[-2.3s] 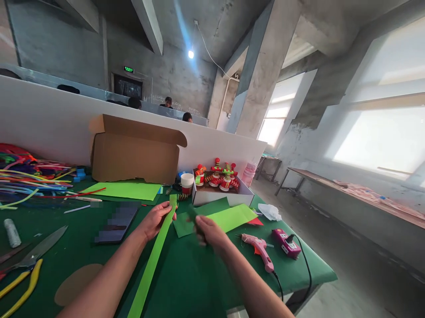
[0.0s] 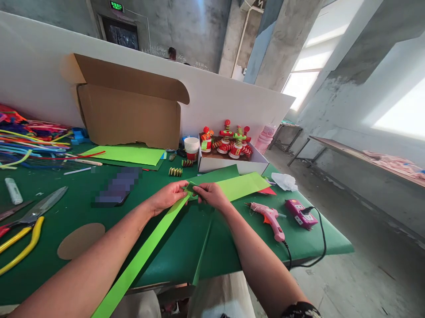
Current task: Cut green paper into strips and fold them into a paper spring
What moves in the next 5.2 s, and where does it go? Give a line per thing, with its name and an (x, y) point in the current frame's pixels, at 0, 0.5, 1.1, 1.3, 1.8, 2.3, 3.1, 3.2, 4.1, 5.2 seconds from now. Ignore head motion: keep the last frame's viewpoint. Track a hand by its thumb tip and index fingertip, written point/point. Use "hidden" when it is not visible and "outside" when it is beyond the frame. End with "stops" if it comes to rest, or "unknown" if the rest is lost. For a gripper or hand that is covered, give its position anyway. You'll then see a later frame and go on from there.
light green paper strip: (145, 250) (145, 251) (169, 254) (163, 253) (189, 230) (193, 237) (215, 245) (211, 245) (210, 248) (198, 248)
dark green paper strip: (203, 242) (201, 241) (201, 241) (213, 243) (204, 140) (233, 180) (226, 172) (225, 171) (235, 174) (236, 178)
left hand: (193, 194)/(195, 188) (194, 195)/(195, 187) (196, 187)/(191, 194) (195, 187)/(188, 194) (176, 166)/(171, 175) (197, 180)/(195, 184) (194, 181)/(190, 184) (194, 180)/(189, 183) (200, 184)/(193, 191) (194, 187)/(196, 191)
right hand: (191, 186)/(193, 196) (191, 185)/(194, 197) (190, 188)/(193, 199) (188, 193)/(194, 199) (198, 178)/(200, 180) (194, 179)/(198, 191) (190, 183)/(192, 190) (189, 183)/(193, 192) (194, 180)/(195, 184) (195, 180)/(200, 187)

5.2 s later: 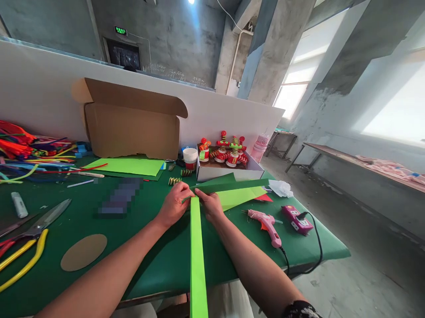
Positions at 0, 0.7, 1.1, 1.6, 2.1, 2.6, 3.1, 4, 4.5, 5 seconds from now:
light green paper strip: (197, 256) (174, 160) (156, 171) (147, 179) (148, 180) (154, 177) (152, 178) (166, 172) (169, 165) (167, 160)
dark green paper strip: (232, 185) (230, 181) (215, 164) (201, 169) (201, 170) (203, 171) (202, 172) (216, 177) (222, 183) (219, 186)
left hand: (192, 196)/(194, 200) (195, 192)/(190, 189) (193, 192)/(189, 192) (192, 192)/(189, 192) (192, 194)/(190, 193) (193, 195)/(190, 194) (191, 195)/(188, 195) (194, 198)/(190, 197) (196, 200)/(191, 200) (188, 199)/(184, 198)
right hand: (193, 189)/(198, 195) (191, 191)/(195, 201) (191, 188)/(195, 197) (189, 193)/(193, 195) (189, 192)/(194, 196) (191, 188)/(194, 198) (186, 196)/(191, 202) (190, 192)/(198, 199) (199, 184)/(196, 189) (220, 175)/(215, 181)

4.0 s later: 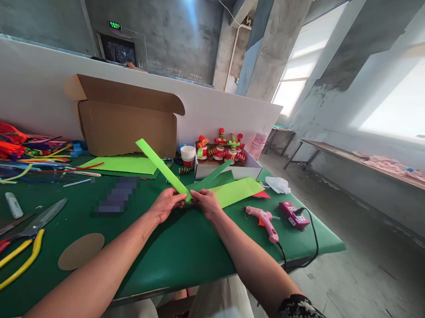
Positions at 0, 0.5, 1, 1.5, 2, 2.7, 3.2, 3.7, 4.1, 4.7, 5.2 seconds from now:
light green paper strip: (163, 170) (166, 163) (164, 158) (162, 156) (161, 155) (162, 157) (164, 158) (162, 157) (160, 156) (163, 159) (153, 162)
dark green paper strip: (213, 175) (219, 181) (217, 183) (214, 187) (213, 186) (234, 178) (220, 182) (214, 186) (222, 174) (225, 170) (215, 172)
left hand: (192, 195)/(187, 195) (193, 197)/(189, 197) (185, 197)/(181, 196) (181, 195)/(175, 196) (180, 196)/(176, 196) (194, 196)/(192, 195) (187, 194)/(183, 195) (183, 193)/(180, 194) (190, 192)/(188, 192) (191, 193)/(188, 194) (190, 189)/(186, 191)
right hand: (188, 189)/(196, 196) (196, 182)/(194, 187) (217, 173)/(213, 178) (236, 169)/(232, 174) (247, 168)/(240, 173) (190, 185)/(185, 185) (229, 168)/(219, 175) (262, 167)/(244, 168) (185, 191)/(192, 197) (187, 189)/(193, 199) (183, 192)/(192, 198)

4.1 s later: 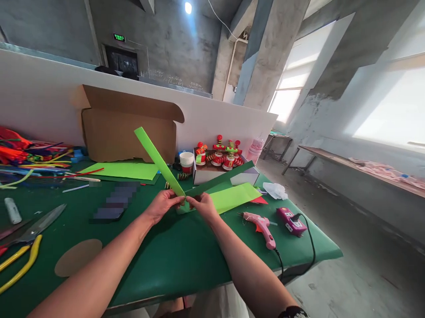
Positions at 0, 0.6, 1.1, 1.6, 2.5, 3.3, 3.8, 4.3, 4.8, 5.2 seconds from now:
light green paper strip: (160, 163) (162, 165) (153, 168) (172, 163) (179, 168) (170, 174) (174, 175) (184, 177) (185, 179) (208, 176)
dark green paper strip: (220, 179) (223, 176) (213, 177) (213, 183) (212, 188) (219, 189) (199, 242) (140, 206) (133, 184) (150, 175)
right hand: (183, 196)/(190, 203) (186, 195)/(191, 205) (182, 197)/(190, 204) (187, 192)/(194, 201) (187, 192)/(194, 200) (190, 197)/(184, 194) (184, 195)/(187, 199) (190, 190)/(193, 194) (191, 189)/(188, 192) (183, 195)/(183, 199)

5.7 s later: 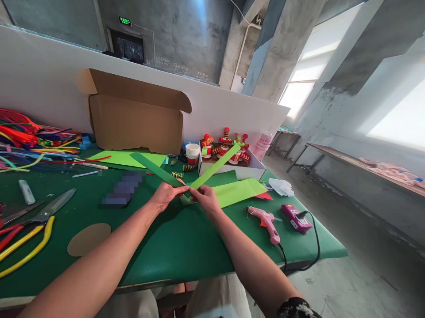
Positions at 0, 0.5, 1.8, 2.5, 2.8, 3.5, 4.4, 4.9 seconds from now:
light green paper strip: (215, 167) (218, 172) (216, 172) (220, 172) (210, 178) (145, 217) (161, 174) (160, 170)
dark green paper strip: (158, 170) (175, 168) (165, 176) (175, 171) (178, 174) (185, 174) (199, 171) (199, 173)
right hand: (187, 188)/(191, 193) (190, 186)/(194, 193) (186, 189)/(192, 195) (193, 189)/(194, 191) (193, 187)/(193, 193) (190, 185)/(191, 189) (198, 180)/(200, 187) (190, 186)/(198, 192)

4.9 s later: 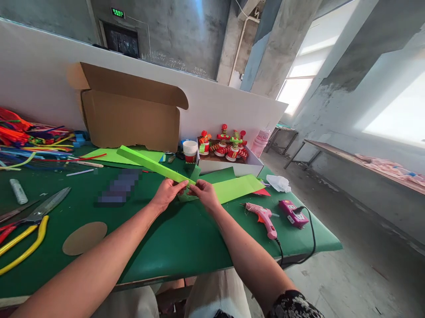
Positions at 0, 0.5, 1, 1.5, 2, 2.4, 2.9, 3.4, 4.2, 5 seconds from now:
light green paper strip: (156, 167) (150, 174) (155, 167) (156, 168) (151, 172) (152, 169) (148, 170) (150, 183) (157, 161) (172, 164)
dark green paper strip: (196, 170) (195, 170) (196, 172) (198, 174) (196, 172) (194, 173) (191, 173) (192, 172) (197, 176) (217, 173)
right hand: (187, 183)/(195, 189) (190, 182)/(194, 184) (192, 179)/(194, 185) (195, 178)/(195, 188) (193, 177)/(193, 187) (192, 178)/(190, 188) (186, 184)/(188, 192) (184, 184)/(190, 193) (191, 179)/(194, 187) (204, 173)/(203, 182)

